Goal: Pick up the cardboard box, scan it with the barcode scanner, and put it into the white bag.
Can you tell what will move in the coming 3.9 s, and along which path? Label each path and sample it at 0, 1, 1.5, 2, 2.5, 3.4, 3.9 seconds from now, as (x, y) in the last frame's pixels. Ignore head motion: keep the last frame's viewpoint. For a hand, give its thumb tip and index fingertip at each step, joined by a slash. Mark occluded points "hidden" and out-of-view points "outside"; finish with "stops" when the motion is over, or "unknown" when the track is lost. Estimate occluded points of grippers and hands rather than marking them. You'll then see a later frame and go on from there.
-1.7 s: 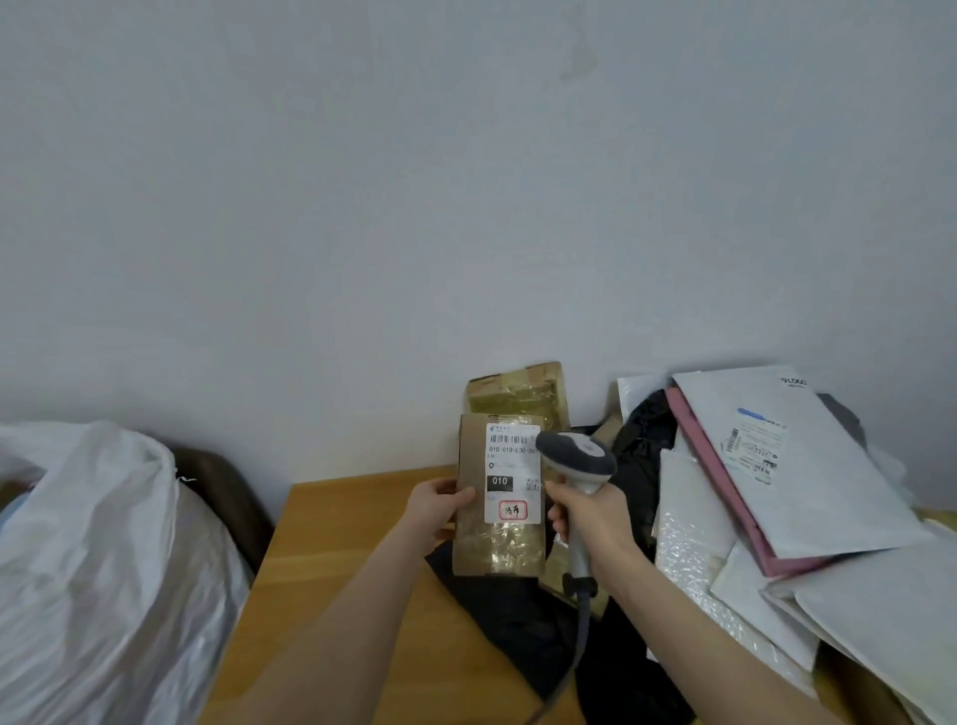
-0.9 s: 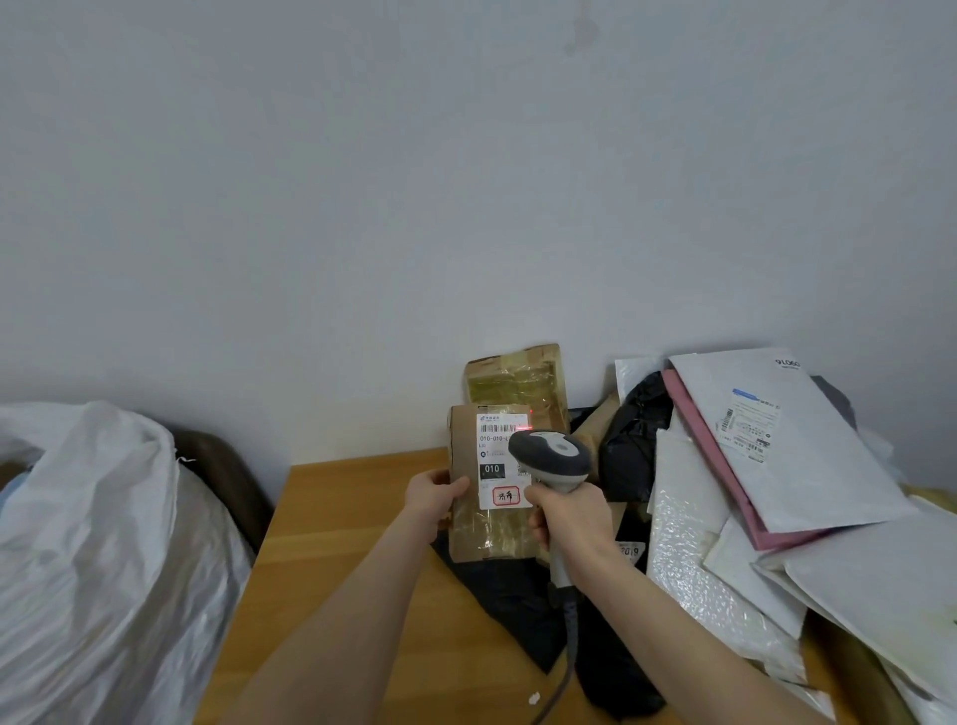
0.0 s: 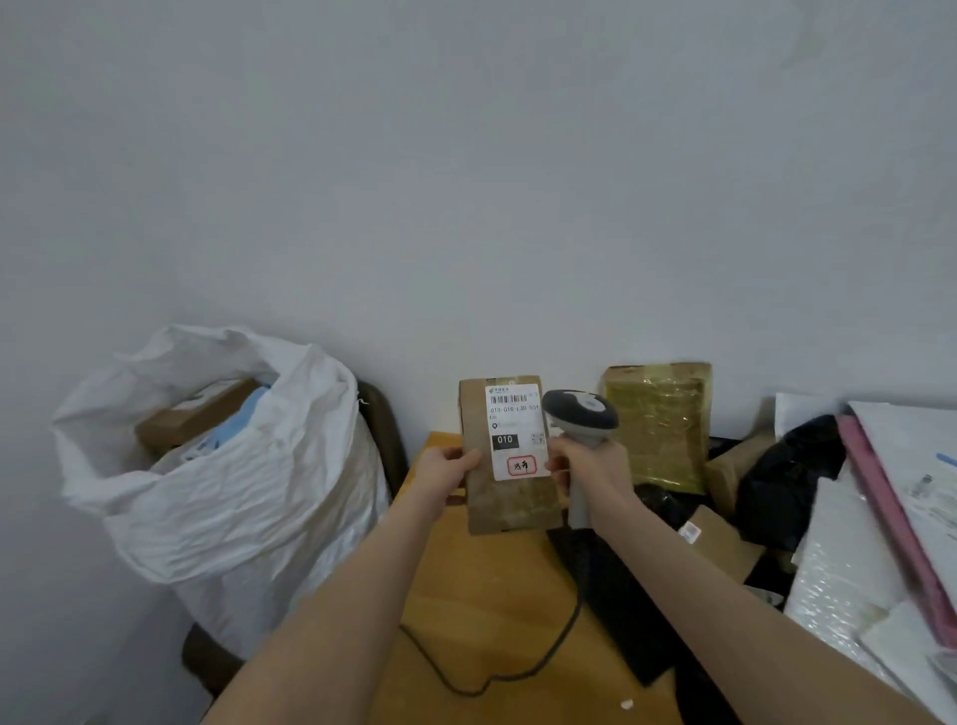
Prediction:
gray barcode scanner: (580, 433) (304, 355) (349, 369) (528, 419) (733, 474) (755, 469) (772, 500)
cardboard box with black-marked label: (508, 454) (202, 400) (235, 393) stops
large yellow-taped cardboard box: (658, 423) (658, 423) (658, 423) (658, 423) (648, 423) (655, 467) (655, 525)
left hand: (480, 452)/(475, 454) (184, 393)/(177, 402) (234, 363)/(236, 346) (443, 378)/(449, 357) (616, 403)/(604, 376) (585, 423)/(587, 466) (612, 472)/(593, 489)
right hand: (548, 445)/(553, 452) (284, 365)/(291, 367) (329, 371)/(336, 376) (504, 413)/(505, 421) (702, 469)/(701, 479) (725, 444)/(738, 460) (736, 483)/(743, 496)

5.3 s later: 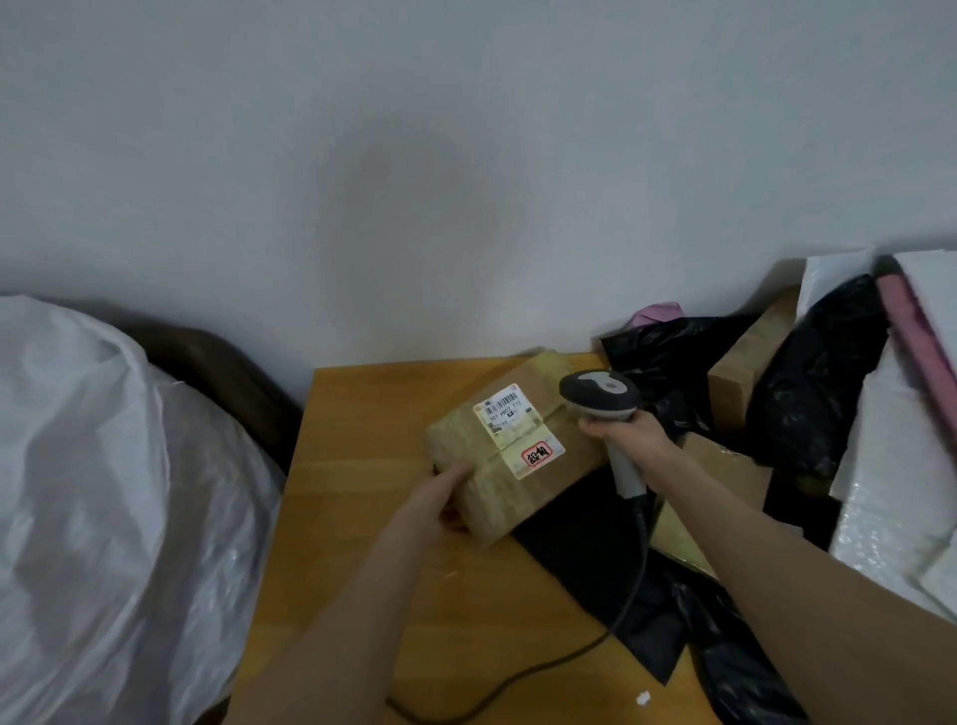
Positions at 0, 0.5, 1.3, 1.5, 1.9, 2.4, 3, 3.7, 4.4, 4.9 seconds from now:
gray barcode scanner: (607, 411) (598, 455) (630, 698) outside outside (312, 708) outside outside outside outside
large yellow-taped cardboard box: (516, 444) (488, 424) (497, 445) (491, 446) (472, 435) (429, 431) (443, 461) (222, 375) outside (161, 449)
left hand: (481, 466)/(465, 472) (439, 457)/(401, 424) (419, 559)/(379, 488) (406, 571)/(365, 495) (356, 569)/(323, 491) (236, 547)/(229, 472) (215, 594)/(215, 506) outside outside outside
right hand: (577, 423)/(589, 416) (558, 465)/(567, 469) (566, 710)/outside outside outside (260, 714)/outside outside outside outside outside

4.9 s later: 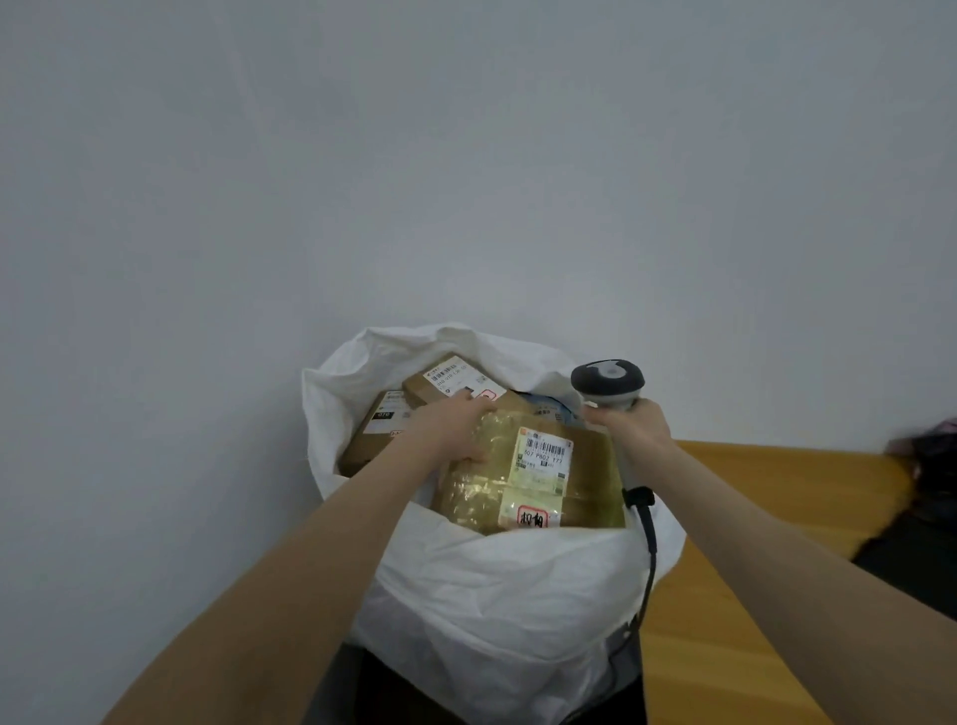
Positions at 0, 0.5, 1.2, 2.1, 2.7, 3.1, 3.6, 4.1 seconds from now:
gray barcode scanner: (613, 399) (665, 423) outside outside outside outside outside outside
large yellow-taped cardboard box: (531, 475) (539, 503) (519, 479) stops
left hand: (484, 456)/(493, 400) (509, 483)/(526, 428) (812, 507)/(813, 462) outside outside outside outside outside
right hand: (579, 406)/(600, 406) (629, 432)/(636, 438) (950, 585)/(943, 596) outside outside outside outside outside

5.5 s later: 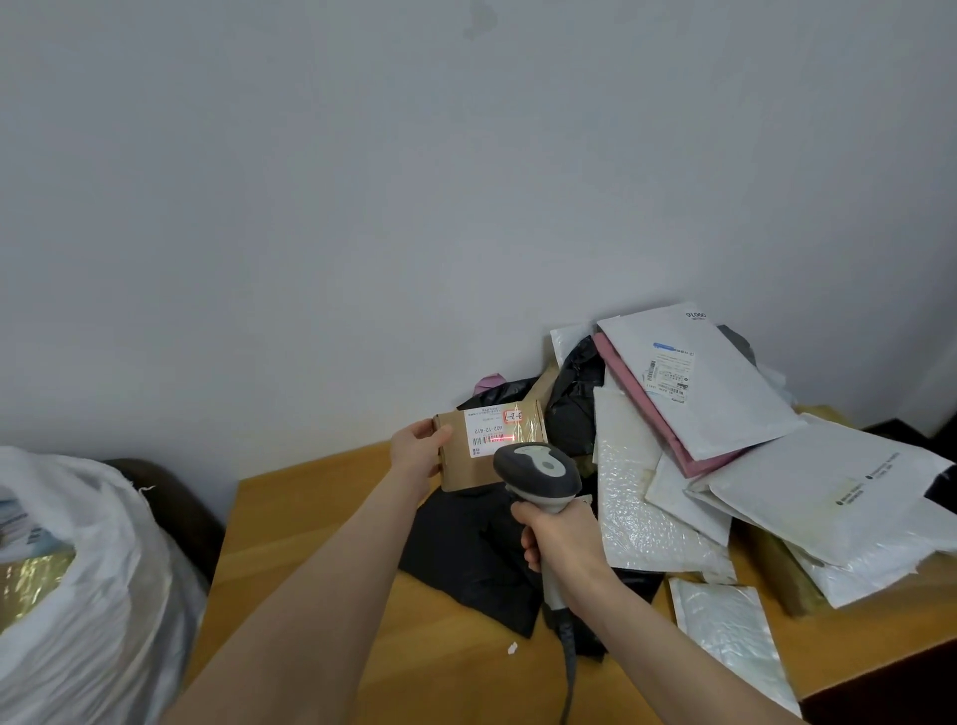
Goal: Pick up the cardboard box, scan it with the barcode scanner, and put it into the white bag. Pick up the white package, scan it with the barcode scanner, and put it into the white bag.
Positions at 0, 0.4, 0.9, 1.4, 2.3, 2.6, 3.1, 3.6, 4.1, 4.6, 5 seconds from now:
gray barcode scanner: (541, 493) (493, 503) (147, 511) outside outside (22, 641) (501, 648) (765, 506) (783, 428) (784, 406) (784, 390)
small cardboard box: (490, 444) (424, 476) (155, 506) outside outside outside stops
left hand: (448, 429)/(432, 423) (372, 474)/(359, 468) outside outside outside (19, 527)/(51, 489) (415, 561)/(435, 516) (628, 476)/(625, 448) (690, 414)/(673, 408) (676, 403)/(669, 405) (649, 349)/(625, 329)
right hand: (512, 514)/(518, 530) (460, 525)/(469, 529) (91, 538)/(124, 527) outside outside outside (458, 620)/(467, 638) (713, 498)/(728, 509) (747, 423)/(751, 432) (752, 407)/(753, 410) (754, 381)/(764, 395)

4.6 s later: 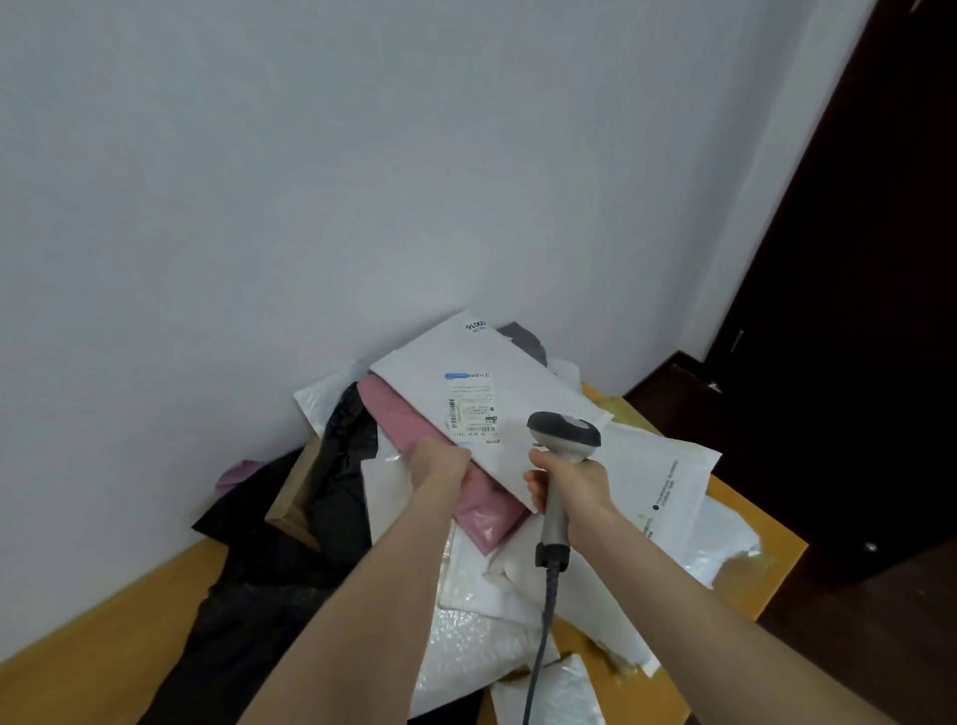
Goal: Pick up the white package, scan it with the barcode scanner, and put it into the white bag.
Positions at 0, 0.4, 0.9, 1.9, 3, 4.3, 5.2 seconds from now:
gray barcode scanner: (562, 453) (562, 426) (537, 431) (486, 451) outside outside hidden
white padded mailer with blue-striped label: (486, 399) (480, 397) (484, 396) (412, 403) outside outside hidden
left hand: (462, 457)/(457, 458) (416, 399)/(385, 375) (414, 368)/(386, 361) (370, 416)/(370, 409) outside outside unknown
right hand: (531, 462)/(532, 466) (530, 423)/(545, 434) (509, 429)/(526, 435) (454, 463)/(467, 461) outside outside unknown

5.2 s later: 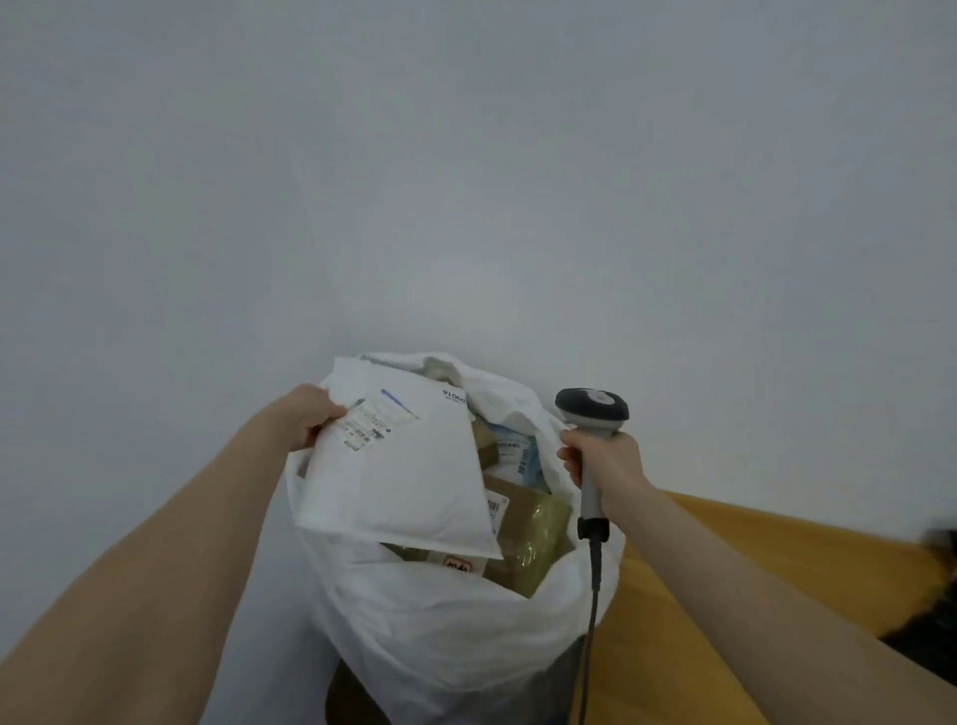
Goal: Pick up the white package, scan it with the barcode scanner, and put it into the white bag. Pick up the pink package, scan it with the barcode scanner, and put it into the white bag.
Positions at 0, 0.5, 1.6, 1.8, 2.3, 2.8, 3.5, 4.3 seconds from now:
gray barcode scanner: (592, 428) (609, 431) outside outside outside outside outside outside
white padded mailer with blue-striped label: (404, 459) (479, 436) (579, 478) stops
left hand: (340, 416)/(347, 409) (420, 409)/(405, 384) (877, 591)/(887, 546) outside outside outside outside outside/(866, 527)
right hand: (562, 440)/(565, 446) (584, 444)/(586, 448) outside outside outside outside outside outside

